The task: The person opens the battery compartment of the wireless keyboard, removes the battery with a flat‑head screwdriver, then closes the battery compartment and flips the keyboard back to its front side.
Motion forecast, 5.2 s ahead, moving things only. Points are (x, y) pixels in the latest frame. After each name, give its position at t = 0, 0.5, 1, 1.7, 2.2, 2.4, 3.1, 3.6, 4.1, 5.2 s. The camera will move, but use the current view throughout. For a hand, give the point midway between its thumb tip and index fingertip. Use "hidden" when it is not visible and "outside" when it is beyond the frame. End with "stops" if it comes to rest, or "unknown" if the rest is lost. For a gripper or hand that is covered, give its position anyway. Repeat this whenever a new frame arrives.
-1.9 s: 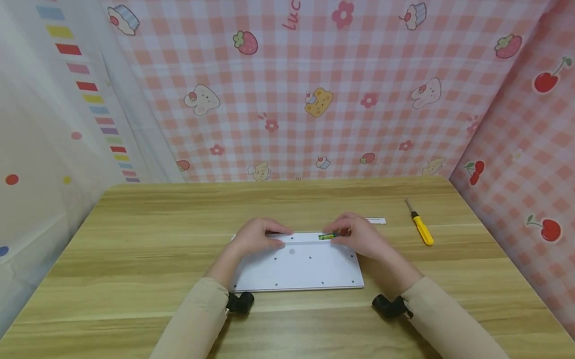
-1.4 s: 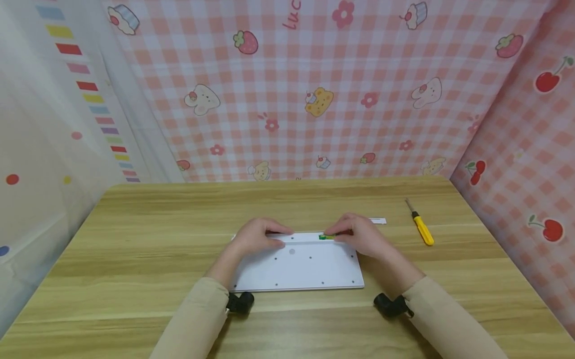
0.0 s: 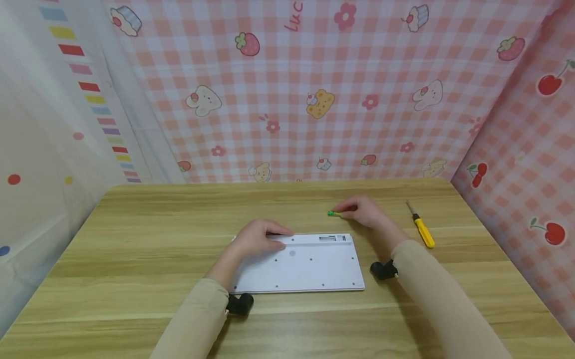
small white battery cover: (374, 223) (374, 223) (374, 223) (374, 223) (374, 223) (374, 222) (375, 223) (359, 221) (335, 234) (332, 238)
right hand: (334, 210) (334, 210) (340, 206) (366, 217) (369, 220) (369, 219) (370, 219) (357, 216) (334, 227) (329, 233)

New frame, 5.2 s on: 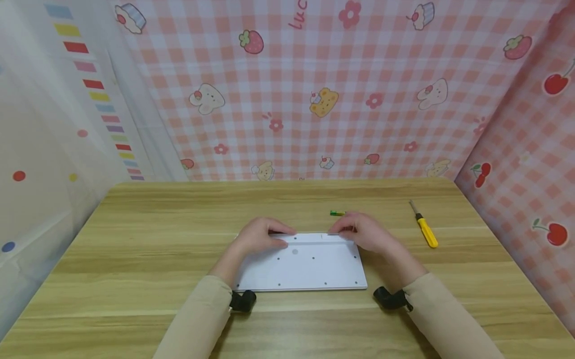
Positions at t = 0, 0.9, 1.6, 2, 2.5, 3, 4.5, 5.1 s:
white wireless keyboard: (298, 261) (298, 261) (298, 261) (298, 261) (298, 261) (298, 261) (328, 229) (332, 228)
left hand: (289, 237) (290, 237) (298, 236) (325, 244) (351, 256) (360, 265) (376, 204) (357, 190)
right hand: (332, 232) (333, 236) (339, 235) (355, 234) (371, 239) (373, 239) (361, 219) (345, 227)

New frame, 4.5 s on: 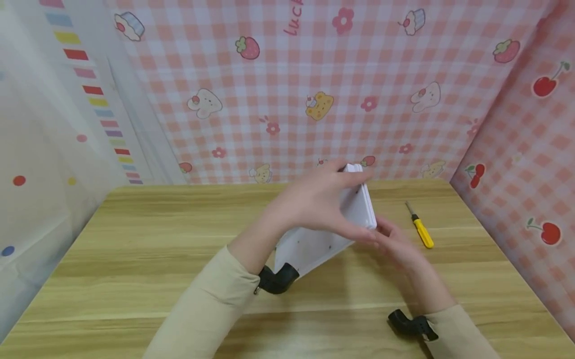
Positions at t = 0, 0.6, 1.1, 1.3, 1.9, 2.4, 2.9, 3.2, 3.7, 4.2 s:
white wireless keyboard: (323, 229) (327, 229) (334, 220) (336, 218) (336, 217) (334, 222) (324, 227) (315, 228) (306, 239) (299, 252)
left hand: (370, 205) (351, 191) (334, 180) (328, 179) (298, 193) (278, 210) (263, 220) (251, 225) (244, 238) (242, 251)
right hand: (357, 220) (341, 228) (343, 229) (342, 230) (362, 223) (376, 217) (377, 214) (371, 212) (360, 222) (351, 233)

